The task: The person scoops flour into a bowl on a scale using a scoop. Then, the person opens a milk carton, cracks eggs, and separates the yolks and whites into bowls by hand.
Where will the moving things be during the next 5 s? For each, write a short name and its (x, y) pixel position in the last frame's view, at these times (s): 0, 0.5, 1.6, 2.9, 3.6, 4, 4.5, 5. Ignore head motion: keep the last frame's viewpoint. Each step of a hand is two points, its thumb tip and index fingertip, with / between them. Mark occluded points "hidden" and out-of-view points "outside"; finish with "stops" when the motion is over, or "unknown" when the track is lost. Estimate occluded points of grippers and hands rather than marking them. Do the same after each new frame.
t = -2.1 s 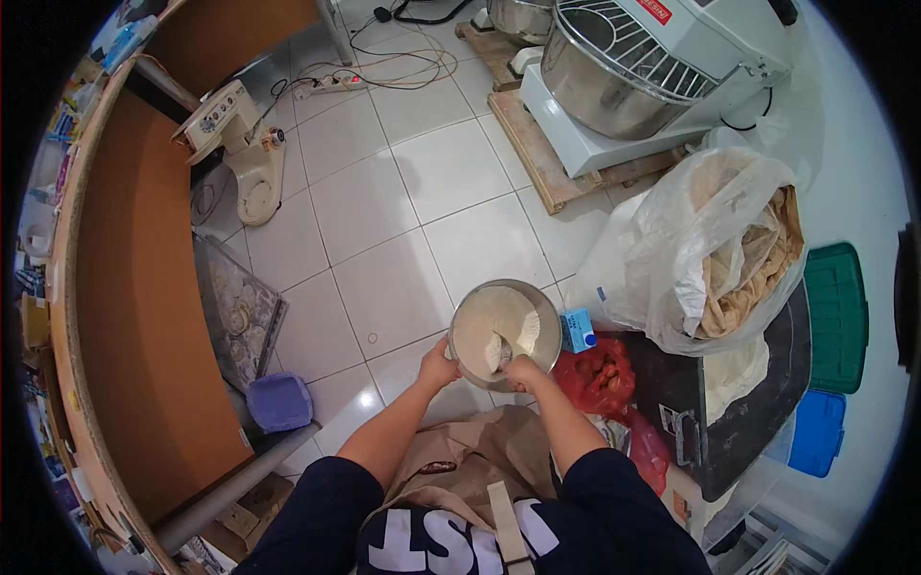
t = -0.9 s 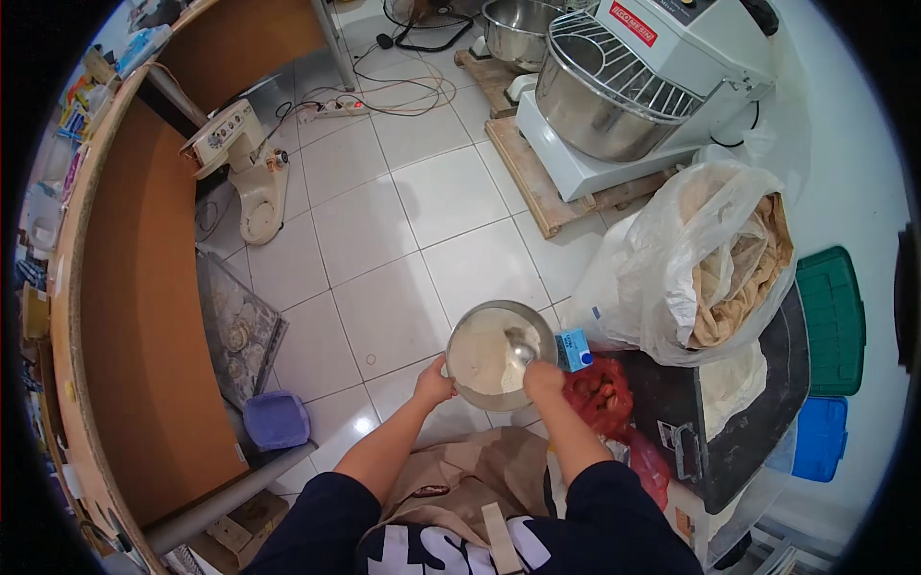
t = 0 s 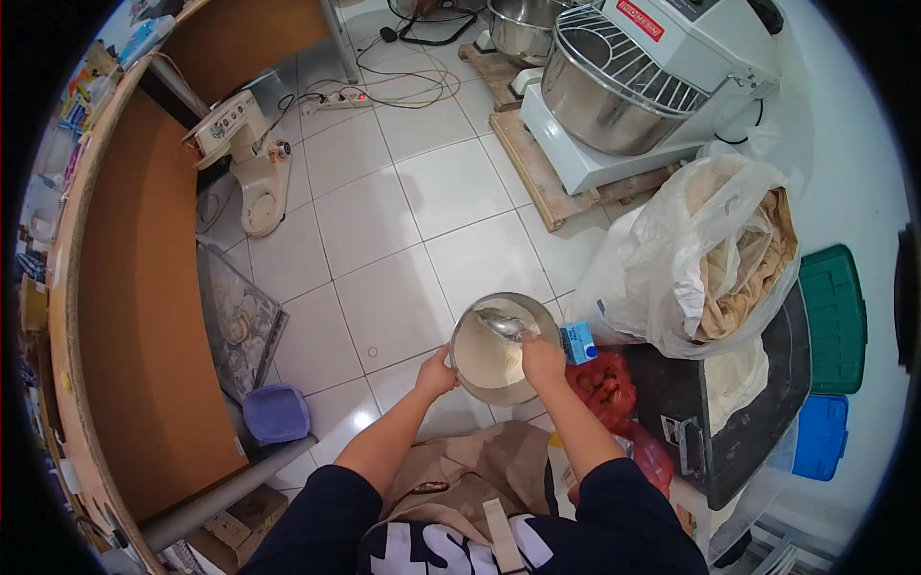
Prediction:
metal scoop: (505, 325) (528, 332) (512, 368) (530, 365) (766, 387) hidden hidden hidden
left hand: (459, 369)/(455, 343) (459, 369)/(455, 341) (461, 369)/(455, 344) (454, 386)/(450, 344) (385, 417)/(379, 394) (388, 423)/(380, 408) (403, 423)/(397, 408) (443, 436)/(435, 421)
right hand: (532, 348)/(532, 344) (535, 355)/(542, 358) (536, 374)/(538, 374) (553, 403)/(566, 401) (769, 408)/(776, 406) (683, 366)/(690, 356) (719, 384)/(722, 380) (526, 432)/(526, 424)

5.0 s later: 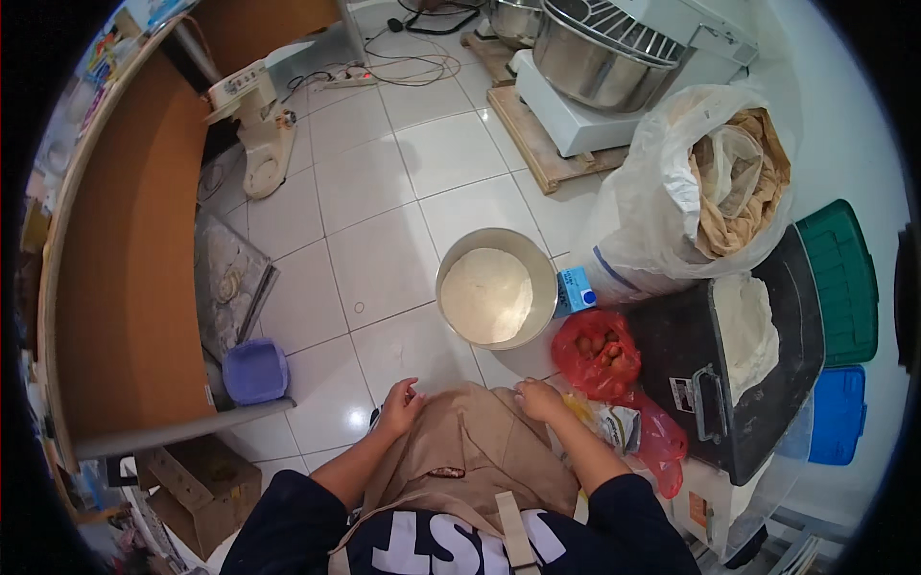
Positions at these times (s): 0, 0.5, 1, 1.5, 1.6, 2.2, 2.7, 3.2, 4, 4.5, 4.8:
blue milk carton: (574, 290) (574, 290) (574, 290) (574, 290) (574, 290) (574, 290) (577, 293) (639, 330) (402, 473) (425, 491) (402, 384)
small blue screw cap: (589, 296) (589, 296) (589, 296) (589, 296) (589, 296) (589, 296) (591, 300) (684, 348) (443, 526) (518, 492) (560, 468)
left hand: (423, 399)/(416, 384) (416, 441)/(399, 417) (415, 440)/(400, 418) (415, 441)/(399, 418) (414, 441)/(398, 419) (411, 444)/(395, 422) (416, 441)/(401, 420) (419, 439)/(405, 417) (352, 439)/(385, 439) (387, 434)/(417, 460) (355, 391)/(390, 403)
right hand: (516, 398)/(517, 390) (474, 358)/(479, 339) (467, 357)/(475, 337) (555, 356)/(554, 362) (558, 365)/(557, 371) (546, 397)/(549, 399) (572, 301)/(599, 285) (652, 335)/(686, 323) (445, 505)/(445, 489) (456, 543)/(456, 544) (546, 441)/(550, 450)

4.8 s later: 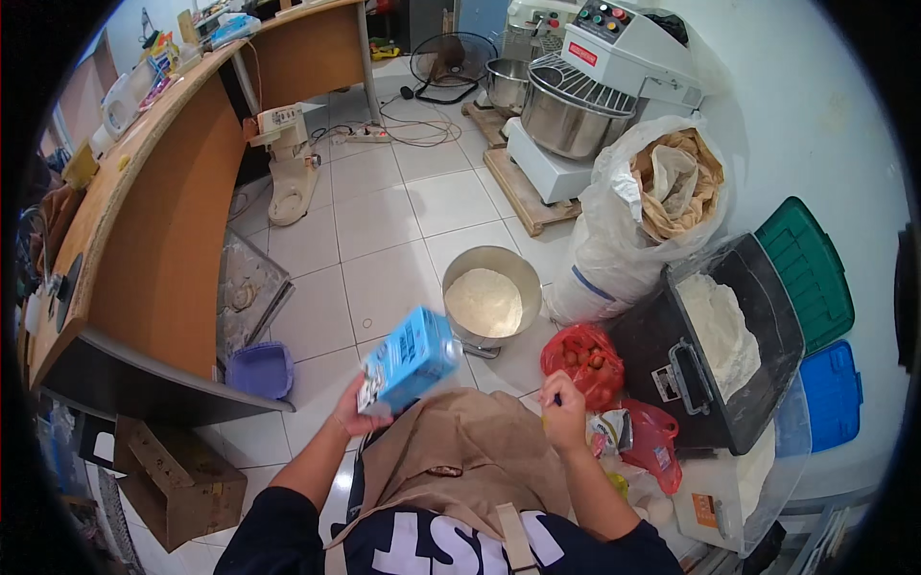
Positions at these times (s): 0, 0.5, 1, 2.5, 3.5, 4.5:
blue milk carton: (410, 361) (404, 284) (423, 276) (493, 262) (492, 270) (491, 280)
small blue screw cap: (557, 400) (514, 431) (510, 434) (509, 432) hidden hidden
left hand: (365, 371)/(396, 384) (368, 297)/(361, 285) (388, 285)/(377, 273) (484, 266)/(474, 226) (477, 272)/(466, 242) (478, 289)/(474, 254)
right hand: (542, 402)/(547, 407) (507, 436)/(506, 434) (505, 437)/(504, 435) (503, 437)/(503, 435) (500, 436)/(500, 434) (505, 428)/(505, 428)

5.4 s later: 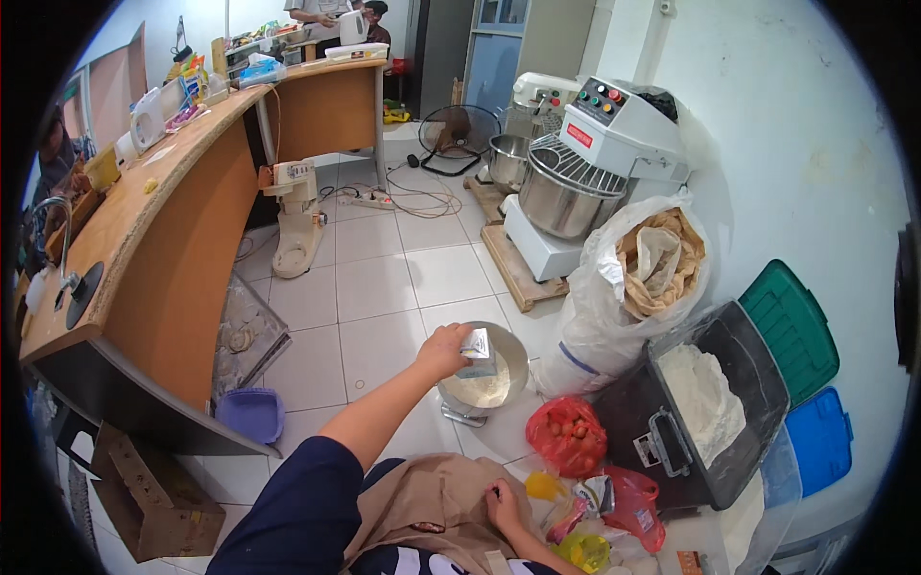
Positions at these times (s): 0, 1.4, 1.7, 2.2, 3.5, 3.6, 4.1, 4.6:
blue milk carton: (476, 352) (473, 346) (458, 349) (451, 352) (445, 343) (445, 345) (453, 350) (461, 364)
small blue screw cap: hidden hidden (526, 375) (513, 355) (505, 350) (507, 350) (517, 348) hidden
left hand: (469, 364)/(472, 333) (455, 356)/(445, 324) (434, 355)/(423, 332) (413, 350)/(411, 340) (402, 343)/(413, 352) (405, 344)/(415, 350) (419, 358)/(419, 345) (414, 362)/(418, 339)
right hand: (489, 489)/(490, 489) (522, 394)/(523, 390) (519, 376)/(521, 367) (509, 359)/(509, 346) (506, 354)/(508, 342) (509, 348)/(513, 342) (519, 349)/(514, 348) (519, 355)/(515, 366)

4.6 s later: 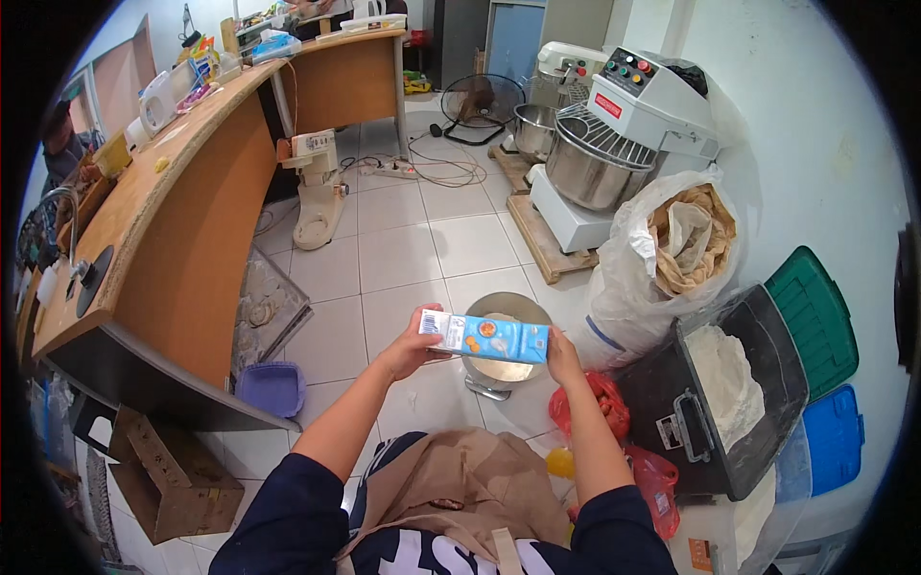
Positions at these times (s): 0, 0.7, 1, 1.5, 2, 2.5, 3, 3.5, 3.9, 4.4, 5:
blue milk carton: (485, 336) (496, 349) (505, 361) (690, 496) (676, 547) (647, 535) (661, 531) stops
left hand: (437, 335)/(441, 310) (455, 360)/(457, 313) (465, 380)/(466, 327) (433, 420)/(428, 366) (427, 423)/(428, 374) (406, 422)/(402, 375) (416, 394)/(404, 357) (379, 408)/(360, 374) (354, 392)/(321, 357) (331, 385)/(294, 361) (278, 359)/(242, 358)
right hand: (546, 328)/(541, 339) (562, 333)/(550, 345) (561, 363)/(559, 340) (701, 515)/(726, 484) (679, 544)/(704, 533) (648, 534)/(683, 515) (621, 430)/(624, 428) (522, 413)/(528, 411) (538, 474)/(537, 461) (543, 475)/(545, 468) (593, 432)/(600, 421)

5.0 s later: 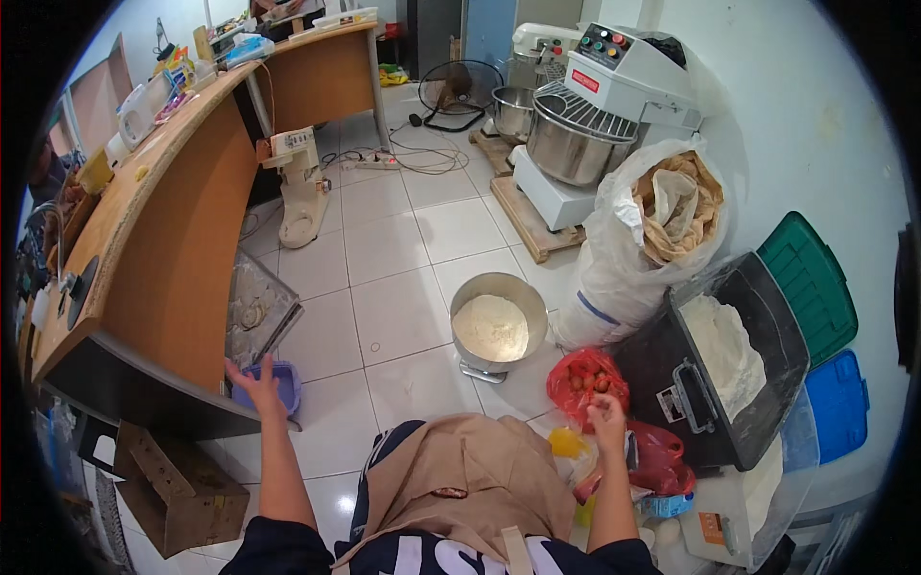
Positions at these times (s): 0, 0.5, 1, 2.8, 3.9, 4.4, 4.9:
blue milk carton: hidden hidden hidden hidden (164, 513) (459, 448) (447, 467)
left hand: (264, 359)/(229, 362) (245, 449)/(244, 446) (218, 490)/(214, 497) unknown
right hand: (589, 408)/(594, 396) (643, 410)/(641, 401) (626, 397)/(619, 389) (615, 392)/(604, 389) (577, 384)/(568, 377) (461, 463)/(455, 420) (452, 460)/(473, 416)

